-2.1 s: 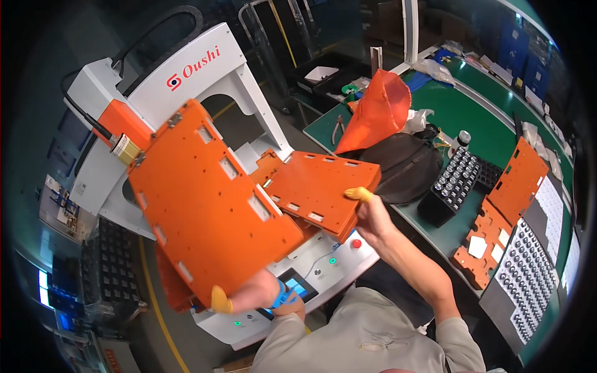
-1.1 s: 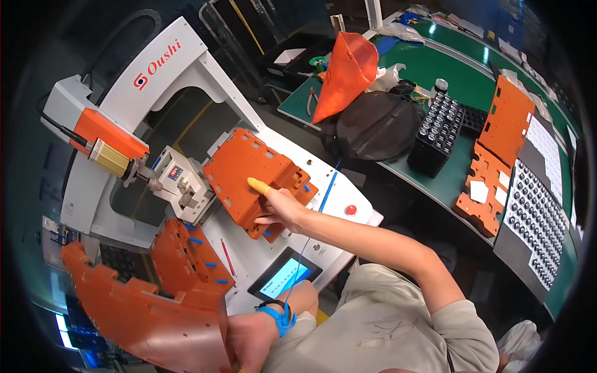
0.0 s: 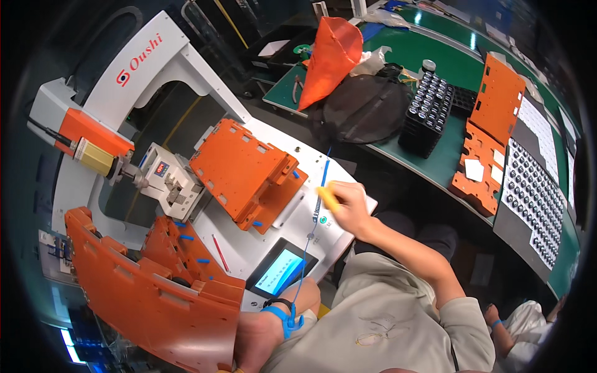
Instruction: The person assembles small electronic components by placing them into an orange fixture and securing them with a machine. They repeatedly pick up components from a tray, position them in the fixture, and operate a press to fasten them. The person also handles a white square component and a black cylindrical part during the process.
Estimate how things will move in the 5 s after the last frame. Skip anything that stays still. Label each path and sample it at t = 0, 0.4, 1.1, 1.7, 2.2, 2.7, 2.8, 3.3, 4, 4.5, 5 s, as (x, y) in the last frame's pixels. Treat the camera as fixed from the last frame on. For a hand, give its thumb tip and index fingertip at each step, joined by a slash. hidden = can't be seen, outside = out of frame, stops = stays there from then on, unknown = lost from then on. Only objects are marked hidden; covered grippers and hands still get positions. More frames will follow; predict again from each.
orange hinged fixture: (149, 303) (470, 173) (495, 284) hidden hidden hidden hidden hidden hidden hidden hidden
stack of white square plates: (474, 170) (474, 170) (474, 170) (474, 170) (472, 176) (473, 176) (472, 176) (470, 176) (471, 180) (462, 188) (450, 197)
left hand: outside (221, 312)/(198, 285) (478, 249)/(492, 251) (494, 325)/(506, 311) (474, 186)/(481, 163) (476, 183)/(483, 171) (476, 184)/(484, 172) (473, 185)/(482, 170) (477, 187)/(480, 169) (462, 165)/(460, 157) (450, 178)/(463, 181)
right hand: (310, 197)/(323, 203) (319, 221)/(335, 220) (367, 217)/(370, 216) (375, 228)/(374, 226) (405, 252)/(401, 251) (527, 306)/(539, 260) (542, 304)/(549, 257) (548, 278)/(544, 262) (542, 258)/(532, 230) (466, 138)/(466, 125) (431, 100)/(443, 101)

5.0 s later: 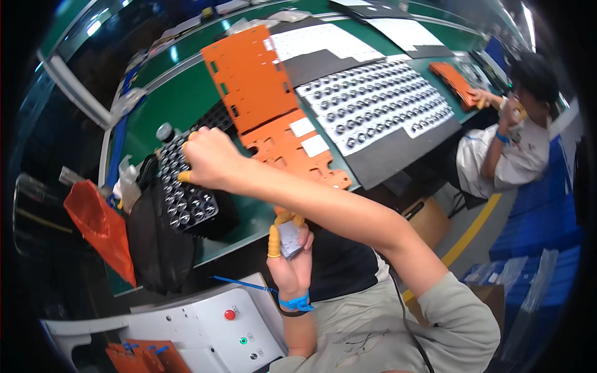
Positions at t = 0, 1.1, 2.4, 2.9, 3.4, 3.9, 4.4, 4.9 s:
stack of white square plates: (290, 240) (298, 228) (298, 243) (309, 227) (310, 228) (292, 237) (266, 242) (264, 242)
white square plate: hidden hidden (308, 225) (338, 165) (328, 170) stops
black cylindrical part: hidden (306, 211) (316, 222) hidden hidden hidden hidden hidden
left hand: (270, 227)/(286, 209) (275, 211)/(300, 198) (310, 236)/(298, 218) (318, 216)/(308, 194) (316, 216)/(323, 198) (282, 231)/(294, 216) (248, 233)/(263, 219) (245, 235)/(262, 215)
right hand: (184, 176)/(195, 160) (314, 221)/(311, 201) (327, 232)/(318, 212) (344, 167)/(350, 161) (330, 166)/(347, 171) (335, 163)/(350, 164) (204, 163)/(206, 150) (185, 159)/(195, 147)

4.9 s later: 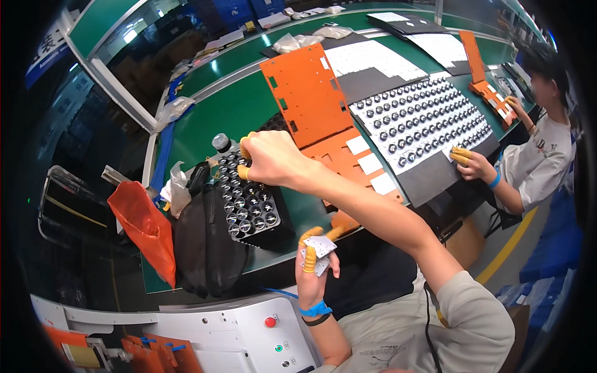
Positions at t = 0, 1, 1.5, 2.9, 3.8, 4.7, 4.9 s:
stack of white square plates: (318, 254) (328, 244) (330, 248) (351, 239) hidden hidden hidden
white square plate: hidden (345, 220) (346, 223) (387, 212) (314, 181) (315, 164) (313, 164)
black cylindrical part: hidden (347, 226) (346, 232) (373, 225) hidden hidden hidden
left hand: (302, 245)/(319, 228) (349, 238)/(326, 212) (349, 241)/(329, 216) (369, 222)/(359, 214) (305, 184)/(299, 188) (307, 166)/(300, 173) (309, 168)/(298, 175)
right hand: (247, 168)/(258, 158) (358, 231)/(347, 214) (364, 235)/(348, 223) (378, 229)/(386, 213) (369, 217)/(370, 206) (371, 214)/(371, 200) (370, 213)/(370, 200)

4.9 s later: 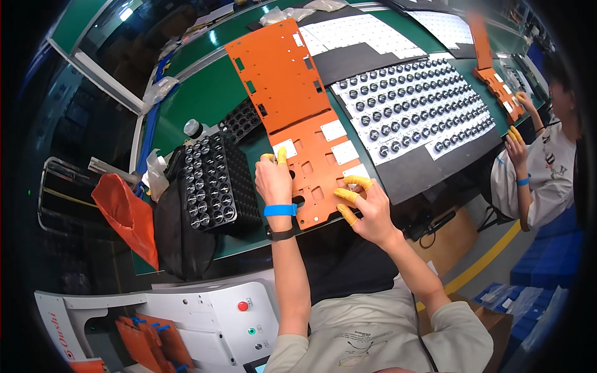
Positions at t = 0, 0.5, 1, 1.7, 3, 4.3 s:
stack of white square plates: hidden (293, 225) (271, 244) (280, 234) (277, 252) (294, 234)
white square plate: hidden hidden hidden hidden (297, 239) (319, 218)
black cylindrical part: hidden hidden hidden (258, 208) (302, 238) hidden
left hand: (282, 153)/(272, 160) (302, 226)/(295, 200) (252, 232)/(278, 224) (257, 232)/(281, 212) (310, 251)/(286, 231) (303, 218)/(305, 208)
right hand: (342, 206)/(341, 193) (292, 199)/(288, 181) (215, 150)/(224, 138) (263, 214)/(265, 196) (326, 240)/(305, 229) (313, 229)/(313, 203)

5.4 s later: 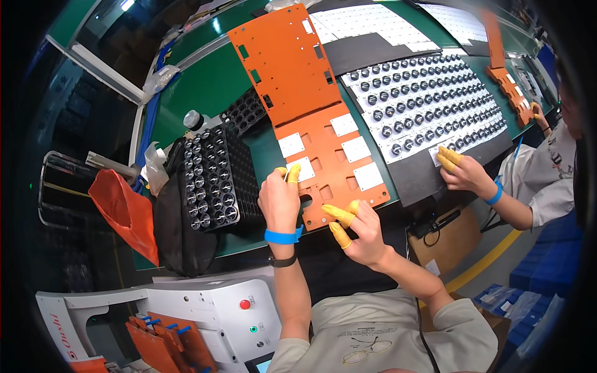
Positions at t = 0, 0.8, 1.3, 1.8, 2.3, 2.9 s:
stack of white square plates: hidden hidden hidden (286, 244) (304, 248) (315, 240)
black cylindrical part: hidden hidden (206, 136) (299, 237) (311, 241) (322, 237)
left hand: (294, 168)/(286, 177) (301, 183)/(291, 179) (284, 217)/(281, 200) (294, 263)/(265, 224) (315, 263)/(287, 224) (323, 252)/(301, 219)
right hand: (330, 226)/(328, 208) (215, 136)/(215, 118) (216, 148)/(213, 131) (312, 244)/(294, 224) (328, 244)/(309, 233) (337, 242)/(327, 231)

